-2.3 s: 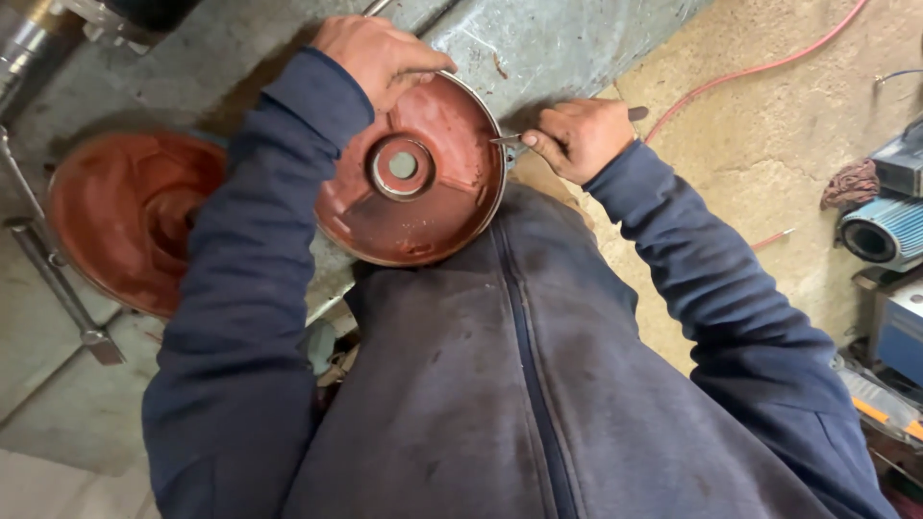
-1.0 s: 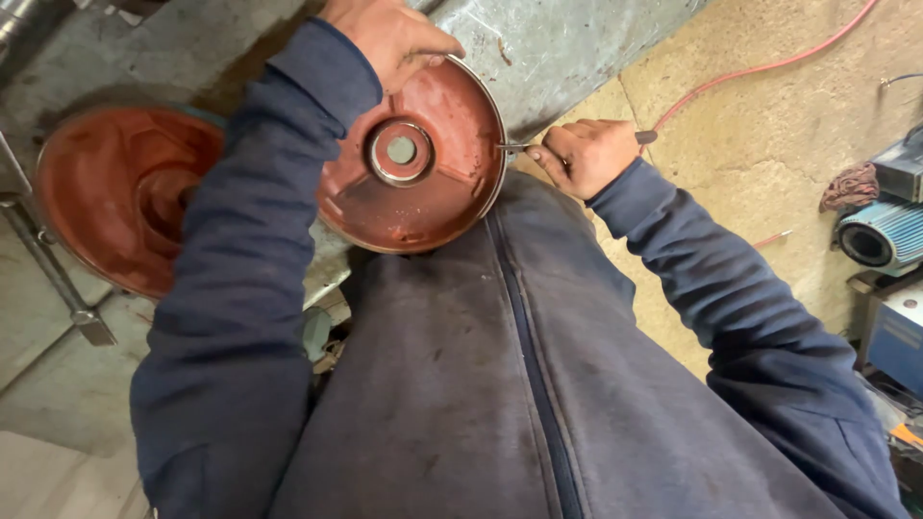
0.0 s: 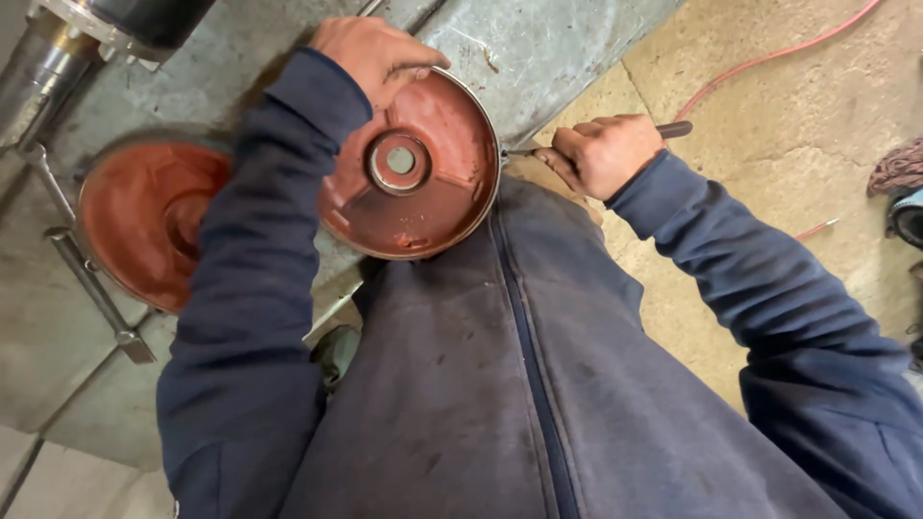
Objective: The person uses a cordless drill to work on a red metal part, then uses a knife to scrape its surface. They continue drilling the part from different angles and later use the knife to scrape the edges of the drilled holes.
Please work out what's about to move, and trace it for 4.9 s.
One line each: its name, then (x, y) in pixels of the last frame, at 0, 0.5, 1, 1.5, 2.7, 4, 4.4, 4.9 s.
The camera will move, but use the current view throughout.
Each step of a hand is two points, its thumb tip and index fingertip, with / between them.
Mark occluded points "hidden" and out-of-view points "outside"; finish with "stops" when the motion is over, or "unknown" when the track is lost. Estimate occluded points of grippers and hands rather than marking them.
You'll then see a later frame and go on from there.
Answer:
red round metal end cover with shiny rim: (405, 163) (403, 170) (410, 157) (485, 124) (500, 89) (445, 104) (445, 104) (436, 102)
knife with dark handle: (597, 141) (599, 177) (610, 140) (725, 75) (712, 125) hidden (622, 65) (720, 145)
left hand: (423, 71)/(438, 58) (419, 74)/(434, 63) (419, 64)/(436, 51) (367, 39)/(382, 11) (441, 6)/outside (417, 4)/outside (419, 2)/outside (405, 5)/outside
right hand: (541, 151)/(576, 153) (550, 177)/(576, 183) (599, 147)/(598, 136) (728, 75)/(733, 55) (712, 120)/(701, 122) (576, 87)/(587, 94) (568, 48)/(570, 73) (770, 82)/(730, 72)

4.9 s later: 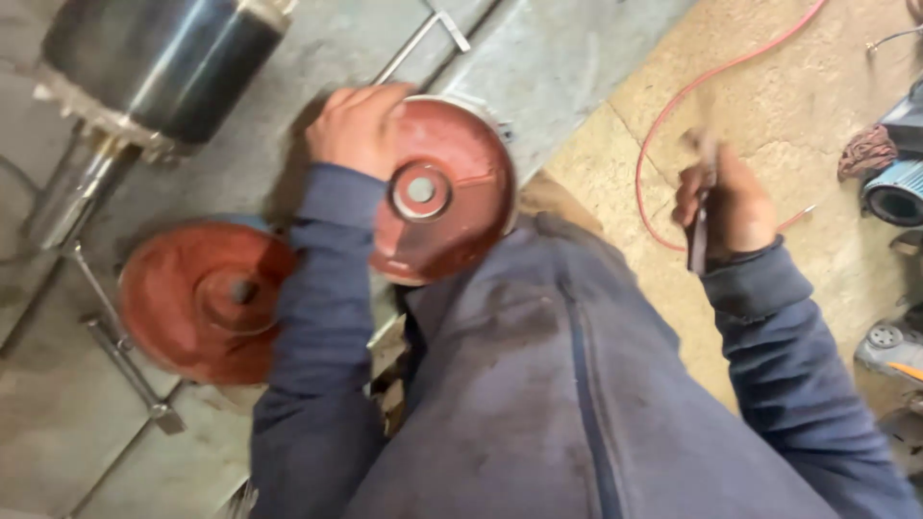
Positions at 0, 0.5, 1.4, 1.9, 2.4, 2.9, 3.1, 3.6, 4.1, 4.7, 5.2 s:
red round metal end cover with shiny rim: (431, 190) (472, 200) (478, 154) (506, 180) (506, 180) (452, 191) (447, 186) (455, 180) (456, 190) (443, 224) (443, 224)
knife with dark handle: (702, 202) (635, 145) (705, 81) (725, 0) (732, 127) (614, 135) (575, 92) (608, 95) (641, 98) (554, 185) (562, 196)
left hand: (396, 108)/(406, 90) (367, 132)/(354, 91) (320, 138)/(294, 94) (306, 188)/(270, 160) (402, 117)/(380, 75) (395, 131)/(380, 107) (396, 123)/(379, 101) (399, 120)/(383, 100) (397, 133)/(385, 107) (390, 245)/(352, 227) (459, 338)/(468, 331)
right hand: (739, 145)/(700, 136) (660, 111)/(643, 118) (738, 72)/(721, 65) outside (755, 130)/(740, 141) (596, 146)/(599, 135) (536, 123)/(540, 112) (563, 143)/(576, 138) (623, 133)/(629, 128) (572, 198)/(575, 194) (571, 219)/(572, 209)

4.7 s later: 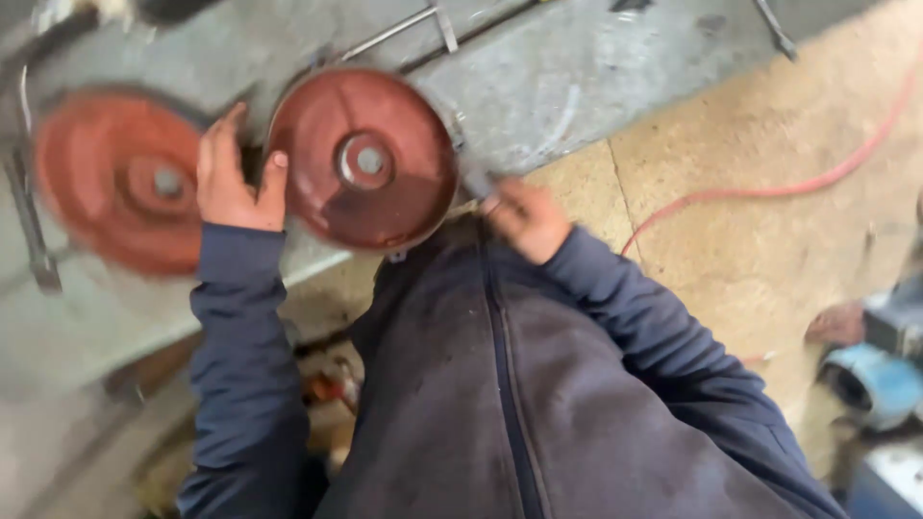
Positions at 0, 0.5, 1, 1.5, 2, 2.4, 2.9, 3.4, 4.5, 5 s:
red round metal end cover with shiny rim: (363, 159) (363, 159) (363, 159) (363, 159) (363, 159) (403, 163) (415, 163) (410, 176) (404, 173) (425, 164)
knife with dark handle: (487, 195) (487, 210) (499, 275) (657, 175) (623, 141) (593, 111) (552, 72) stops
yellow and black cordless drill: outside outside outside outside outside outside (556, 239) (547, 243) (561, 229) (490, 237)
left hand: (282, 157)/(245, 116) (328, 295)/(345, 296) (278, 238)/(277, 221) (357, 188)/(365, 168) (387, 234)/(339, 209) (375, 246)/(309, 216) (368, 221)/(315, 203) (358, 224)/(312, 204) (356, 226)/(307, 204) (369, 214)/(319, 195)
right hand: (488, 205)/(494, 205) (480, 226)/(486, 218) (491, 289)/(492, 276) (656, 183)/(667, 179) outside outside (590, 259)/(566, 222) (575, 264)/(555, 221) (595, 260)/(574, 207) (526, 258)/(516, 246)

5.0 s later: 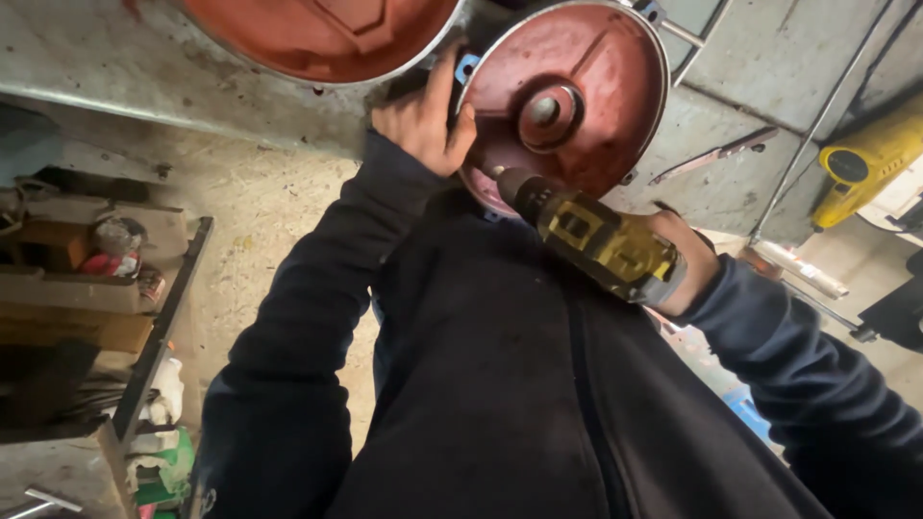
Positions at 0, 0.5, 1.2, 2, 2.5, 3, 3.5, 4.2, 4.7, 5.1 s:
red round metal end cover with shiny rim: (558, 111) (555, 105) (553, 109) (547, 109) (546, 111) (542, 111) (534, 114) (528, 121) stops
yellow and black cordless drill: (603, 241) (618, 236) (597, 243) (556, 258) (556, 259) (557, 259) (582, 272) (597, 281) (609, 280) (624, 282)
right hand: (606, 278)/(597, 260) (621, 290)/(610, 243) (604, 279)/(590, 252) (567, 287)/(562, 218) (565, 289)/(563, 234) (565, 284)/(572, 230) (582, 294)/(592, 251) (594, 303)/(606, 264) (603, 303)/(616, 259) (625, 316)/(621, 277)

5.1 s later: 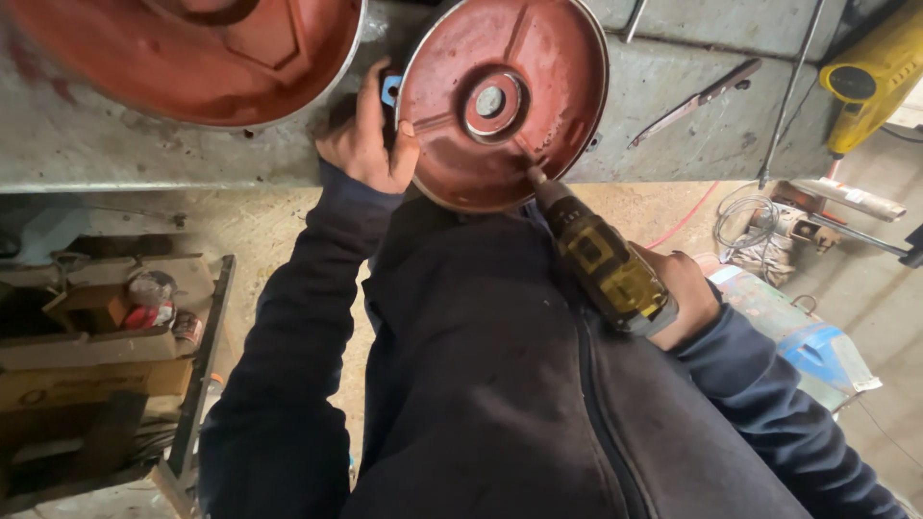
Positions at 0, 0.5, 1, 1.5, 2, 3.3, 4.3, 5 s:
yellow and black cordless drill: (606, 264) (582, 265) (588, 263) (592, 266) (595, 273) (582, 263) (584, 266) (570, 262)
right hand: (610, 299)/(602, 259) (585, 292)/(585, 261) (586, 297)/(581, 245) (590, 300)/(583, 244) (592, 307)/(579, 257) (581, 296)/(571, 244) (581, 303)/(567, 251) (576, 294)/(569, 252)

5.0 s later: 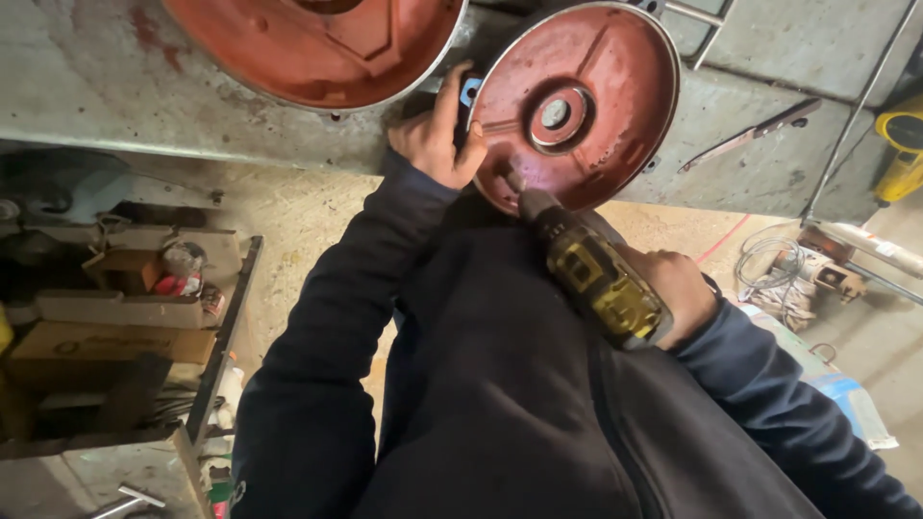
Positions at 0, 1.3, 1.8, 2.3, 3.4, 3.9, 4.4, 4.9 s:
yellow and black cordless drill: (604, 278) (599, 271) (599, 272) (590, 276) (571, 275) (582, 276) (609, 291) (625, 291)
right hand: (607, 310)/(604, 269) (604, 311)/(602, 251) (600, 308)/(597, 239) (594, 306)/(599, 248) (577, 304)/(574, 240) (583, 309)/(581, 248) (612, 322)/(611, 282) (621, 349)/(633, 285)

